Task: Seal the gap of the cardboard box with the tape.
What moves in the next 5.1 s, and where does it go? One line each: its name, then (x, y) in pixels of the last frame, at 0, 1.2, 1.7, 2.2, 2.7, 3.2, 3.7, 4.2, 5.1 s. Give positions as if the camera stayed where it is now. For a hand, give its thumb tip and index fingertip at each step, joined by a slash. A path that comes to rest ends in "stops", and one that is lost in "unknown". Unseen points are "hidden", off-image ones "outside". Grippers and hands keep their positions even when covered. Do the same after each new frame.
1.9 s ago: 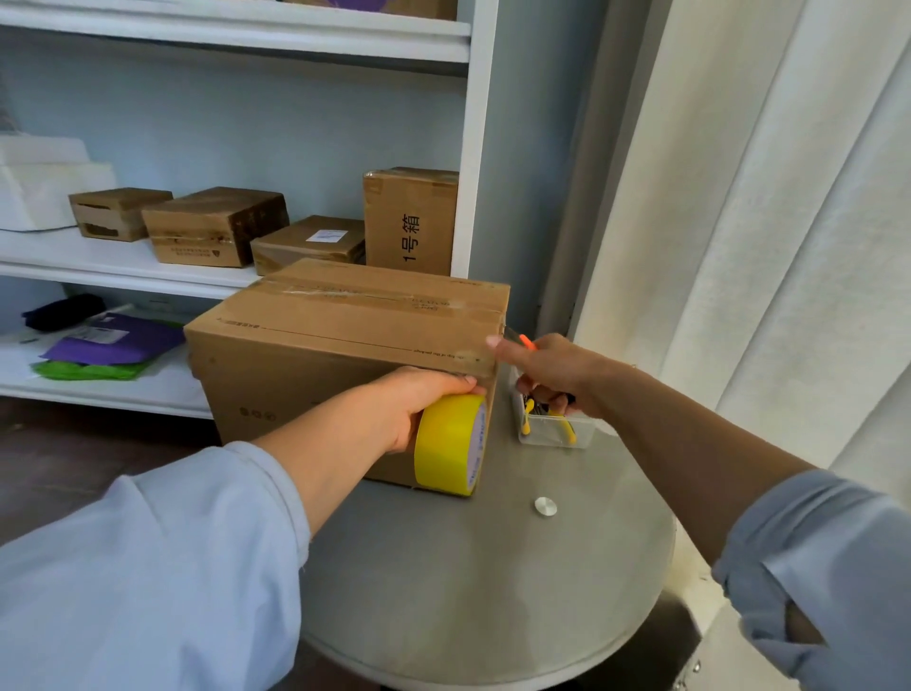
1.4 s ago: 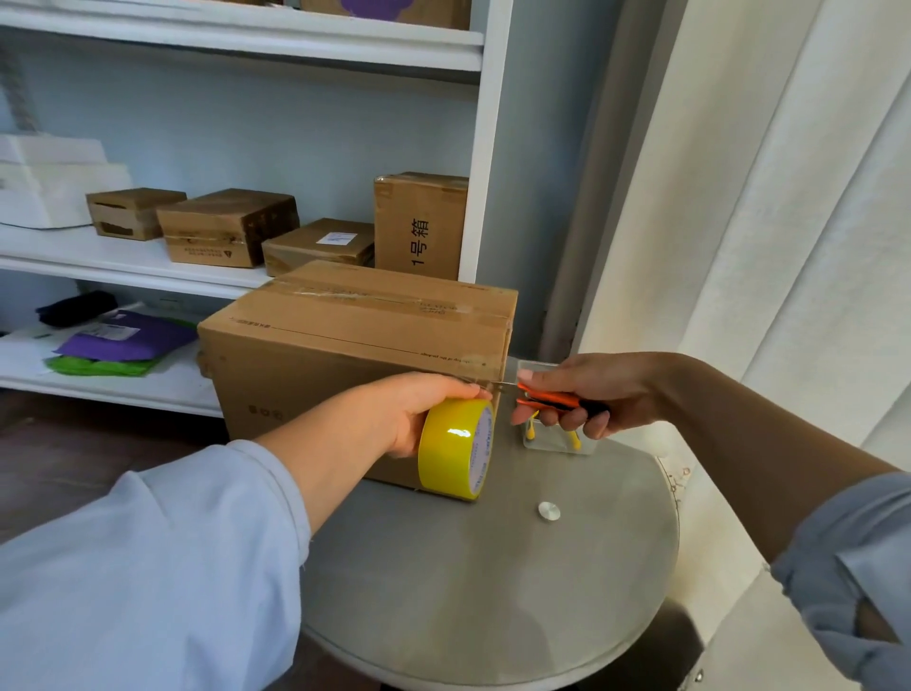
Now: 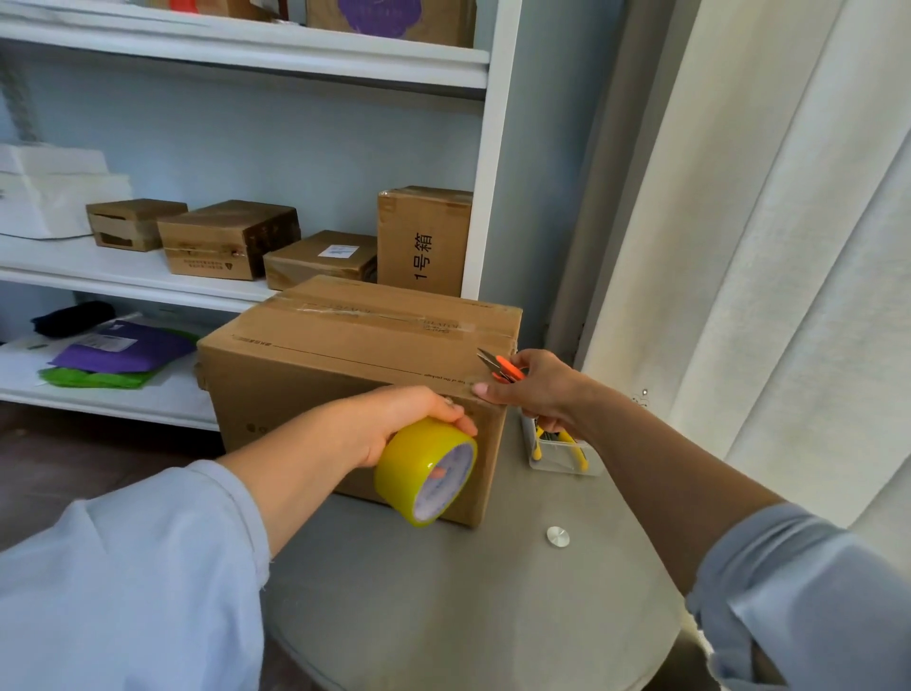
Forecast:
large brown cardboard box: (359, 382) (371, 389) (379, 392) (402, 392) (401, 389) (381, 404) stops
yellow tape roll: (426, 472) (420, 411) (325, 407) (340, 410) (339, 452) (403, 486) (415, 468) (359, 580) (373, 533)
orange and black thread snips: (510, 370) (512, 354) (462, 360) (476, 348) (456, 376) (472, 371) (452, 350) (496, 245) (466, 363)
left hand: (463, 413)/(472, 435) (459, 357)/(470, 377) (364, 349)/(362, 346) (377, 342)/(389, 364) (374, 386)/(385, 397) (422, 431)/(449, 428) (449, 415)/(447, 411) (373, 504)/(396, 493) (399, 524)/(405, 473)
right hand: (469, 384)/(495, 380) (469, 345)/(500, 348) (448, 362)/(444, 373) (450, 348)/(458, 361) (401, 402)/(453, 351) (420, 402)/(432, 406) (416, 375)/(426, 376) (444, 266)/(476, 282) (433, 377)/(443, 390)

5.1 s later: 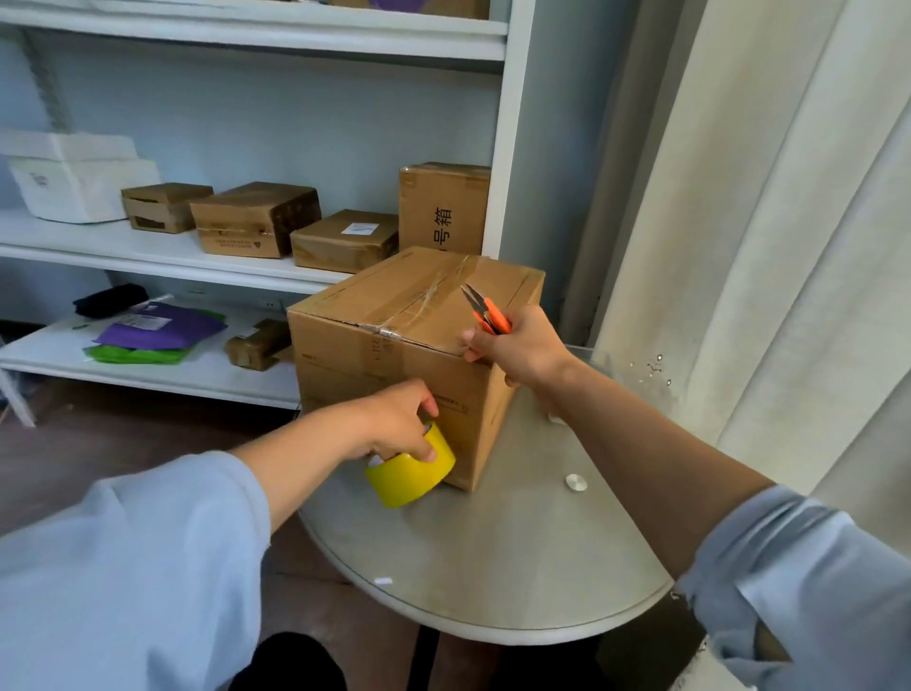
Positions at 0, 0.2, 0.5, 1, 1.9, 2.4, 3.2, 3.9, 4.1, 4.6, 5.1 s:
yellow tape roll: (411, 466) (414, 426) (427, 399) (483, 290) (459, 295) (447, 295) (465, 299) (457, 298) (458, 298) (465, 281) (457, 340)
orange and black thread snips: (491, 315) (503, 313) (514, 322) (557, 275) (523, 263) (496, 241) (536, 244) (524, 255) (520, 250) (538, 237) (547, 235)
left hand: (433, 460)/(436, 418) (426, 422)/(435, 382) (429, 402)/(438, 360) (460, 335)/(457, 306) (477, 299)/(484, 239) (457, 295)/(466, 238) (483, 257)/(488, 252) (471, 242)/(470, 246) (466, 238)/(463, 242) (489, 233)/(438, 189) (501, 282)/(484, 271)
right hand: (461, 327)/(470, 340) (473, 328)/(479, 339) (480, 327)/(481, 349) (524, 249)/(512, 292) (479, 261)/(473, 259) (456, 250)/(461, 259) (505, 240)/(487, 245) (472, 253)/(476, 262) (471, 252)/(481, 267) (490, 232)/(488, 245) (496, 232)/(498, 243)

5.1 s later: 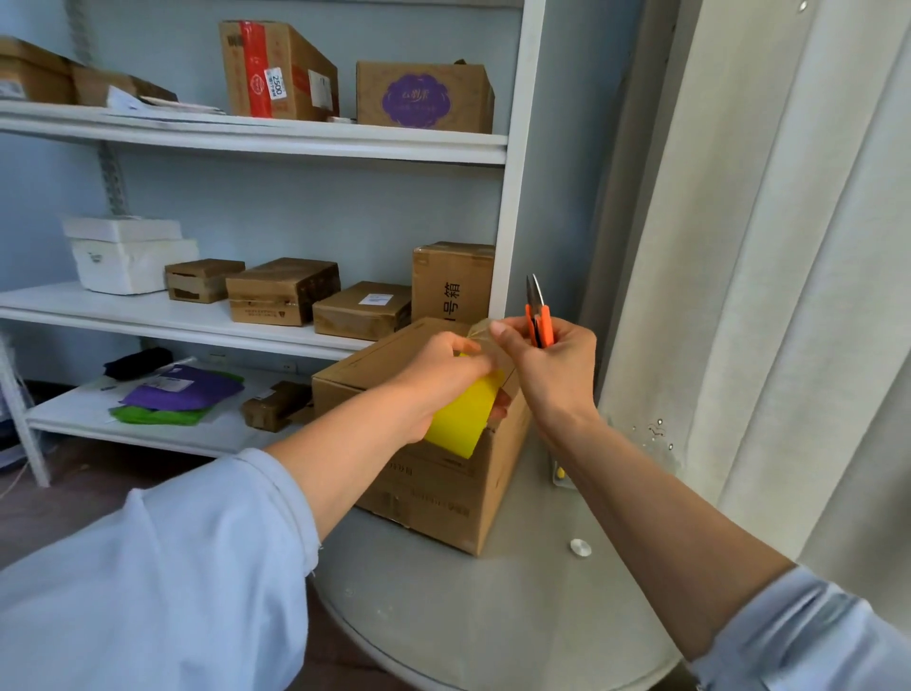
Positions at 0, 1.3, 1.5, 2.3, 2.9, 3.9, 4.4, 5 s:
yellow tape roll: (464, 410) (445, 463) (448, 460) (435, 506) (432, 486) (441, 489) (439, 487) (440, 496)
orange and black thread snips: (539, 322) (506, 359) (509, 358) (485, 378) (505, 366) (513, 377) (507, 377) (510, 385)
left hand: (502, 360)/(488, 349) (477, 411)/(482, 421) (476, 406)/(481, 414) (470, 448)/(469, 471) (466, 414)/(471, 447) (478, 429)/(482, 458) (479, 430)/(483, 461) (501, 432)/(478, 467)
right hand: (497, 319)/(498, 328) (466, 379)/(477, 386) (472, 378)/(482, 389) (454, 402)/(463, 405) (471, 391)/(486, 396) (484, 408)/(494, 410) (486, 410)/(491, 399) (483, 407)/(500, 403)

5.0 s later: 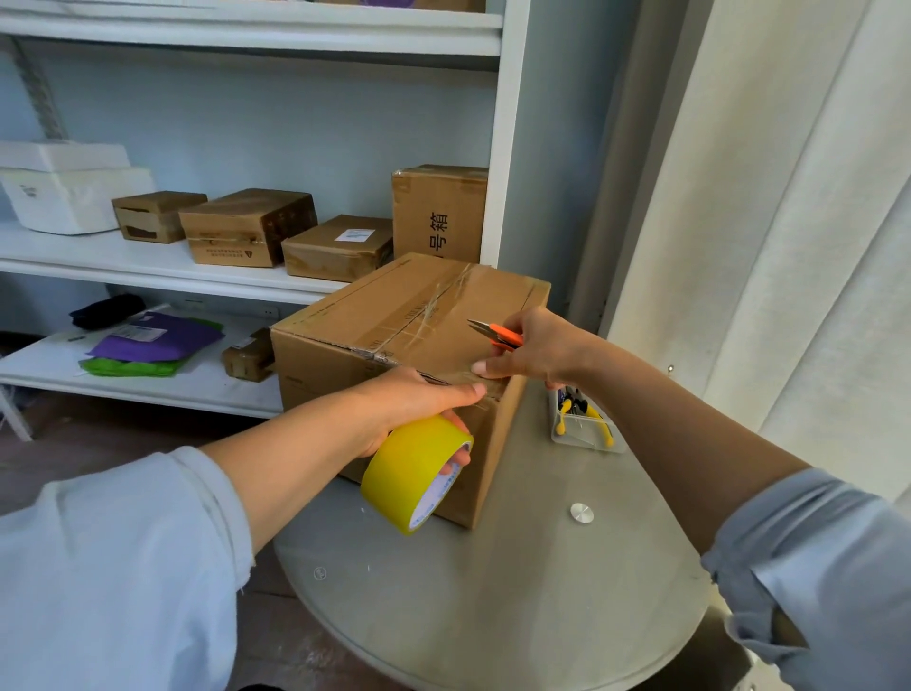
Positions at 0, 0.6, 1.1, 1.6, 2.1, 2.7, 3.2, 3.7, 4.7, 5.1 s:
yellow tape roll: (417, 473) (426, 478) (420, 471) (422, 479) (418, 478) (370, 502) (407, 469) (367, 429) (570, 534) (575, 514)
orange and black thread snips: (503, 336) (508, 344) (554, 384) (543, 418) (526, 414) (491, 367) (511, 335) (521, 349) (603, 480) (612, 492)
left hand: (491, 396)/(464, 435) (471, 400)/(467, 435) (468, 397)/(468, 415) (462, 397)/(469, 419) (463, 405)/(469, 418) (438, 441)/(439, 452) (468, 420)/(472, 436) (443, 382)/(443, 397) (594, 465)/(580, 485) (577, 448)/(594, 460)
right hand: (470, 364)/(491, 358) (459, 358)/(491, 370) (528, 350)/(512, 406) (509, 389)/(506, 445) (488, 390)/(496, 433) (444, 384)/(467, 354) (458, 359)/(499, 352) (486, 382)/(486, 359) (577, 483)/(589, 480) (608, 443)/(608, 448)

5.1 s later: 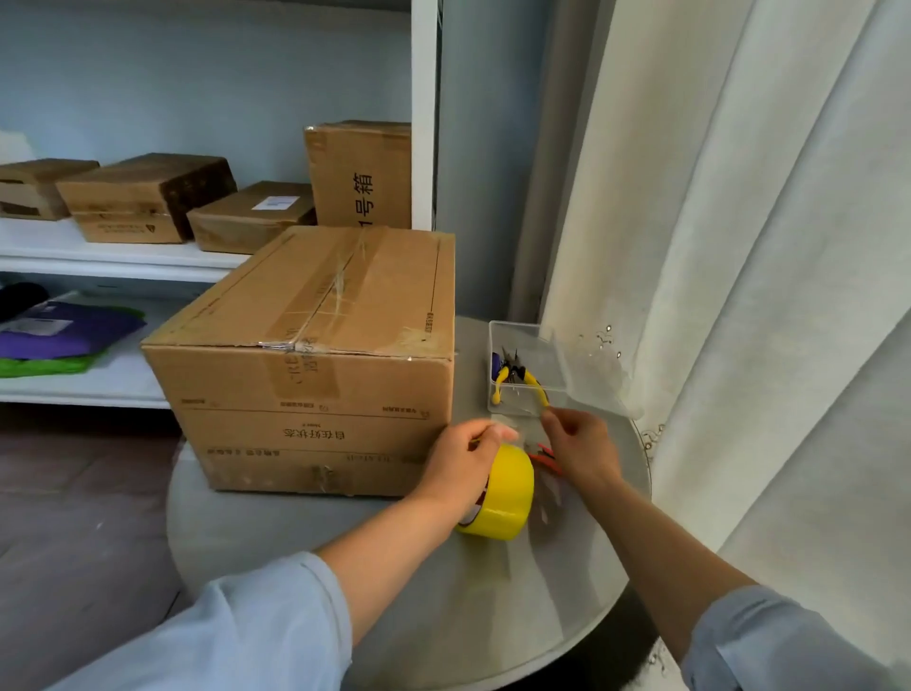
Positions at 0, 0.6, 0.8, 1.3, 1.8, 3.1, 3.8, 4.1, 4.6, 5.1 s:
large brown cardboard box: (313, 362) (313, 362) (313, 362) (313, 362) (313, 362) (310, 364) (316, 363) (313, 277) (273, 224) (293, 287)
yellow tape roll: (495, 492) (521, 512) (528, 503) (539, 478) (535, 499) stops
left hand: (502, 420)/(521, 431) (547, 452)/(546, 444) (552, 446)/(543, 433) (519, 480)/(521, 450) (489, 499)/(484, 465) (291, 363)/(261, 286) (260, 388)/(119, 345) (227, 272)/(88, 169) (256, 215)/(210, 106) (237, 141)/(139, 55)
right hand: (541, 411)/(543, 415) (509, 428)/(504, 432) (514, 418)/(510, 421) (538, 396)/(535, 404) (506, 428)/(508, 409) (412, 335)/(402, 319) (394, 437)/(428, 420) (411, 319)/(454, 300) (409, 158)/(434, 120) (418, 216)/(472, 168)

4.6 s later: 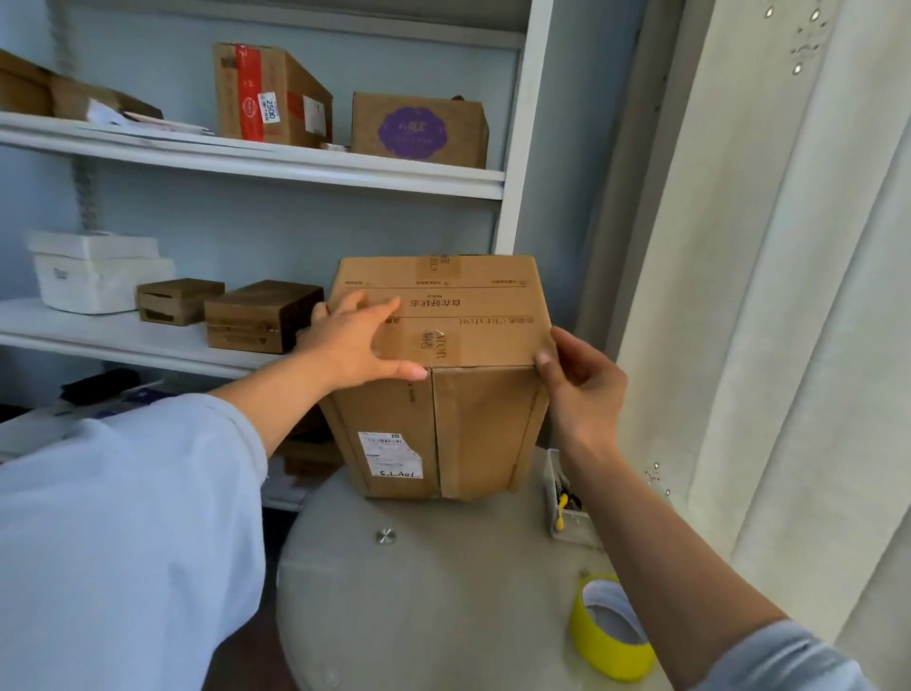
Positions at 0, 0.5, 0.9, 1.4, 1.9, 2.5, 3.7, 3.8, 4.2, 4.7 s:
large brown cardboard box: (434, 376) (434, 418) (428, 425) (423, 436) (383, 457) (403, 481) (414, 468) stops
left hand: (428, 371)/(398, 295) (421, 323)/(370, 270) (380, 417)/(315, 401) (469, 347)/(418, 303) (508, 481)/(467, 405) (443, 510)/(480, 421) (494, 473)/(518, 430) (494, 474)/(518, 430) (493, 473)/(518, 428) (538, 459)/(573, 434)
right hand: (539, 346)/(553, 322) (529, 375)/(563, 342) (497, 435)/(518, 421) (514, 461)/(560, 414) (455, 543)/(466, 539) (516, 471)/(533, 476) (580, 505)/(595, 521) (566, 555)/(588, 547) (542, 606)/(582, 572) (568, 575)/(588, 558)

